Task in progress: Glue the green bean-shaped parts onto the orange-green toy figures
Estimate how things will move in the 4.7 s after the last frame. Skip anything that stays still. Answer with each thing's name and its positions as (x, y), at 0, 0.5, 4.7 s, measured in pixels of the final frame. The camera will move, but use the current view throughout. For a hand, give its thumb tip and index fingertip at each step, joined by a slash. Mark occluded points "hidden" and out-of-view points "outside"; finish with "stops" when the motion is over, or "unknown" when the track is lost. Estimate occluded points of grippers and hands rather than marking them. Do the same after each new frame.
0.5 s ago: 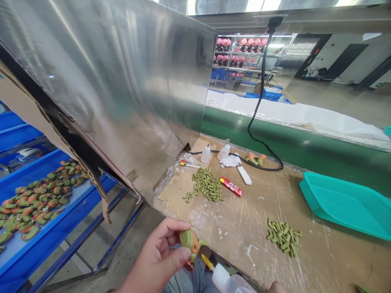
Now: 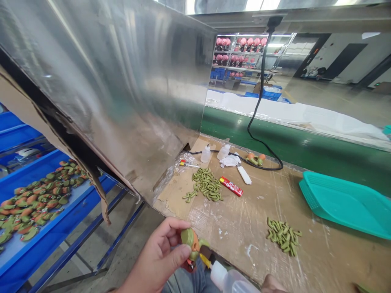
orange-green toy figure: (191, 243) (185, 234) (191, 255)
glue bottle with yellow nozzle: hidden (248, 231) (245, 207)
green bean-shaped part: (205, 243) (198, 231) (201, 277)
left hand: (192, 243)/(189, 229) (187, 229)/(186, 220) (191, 268)/(203, 235)

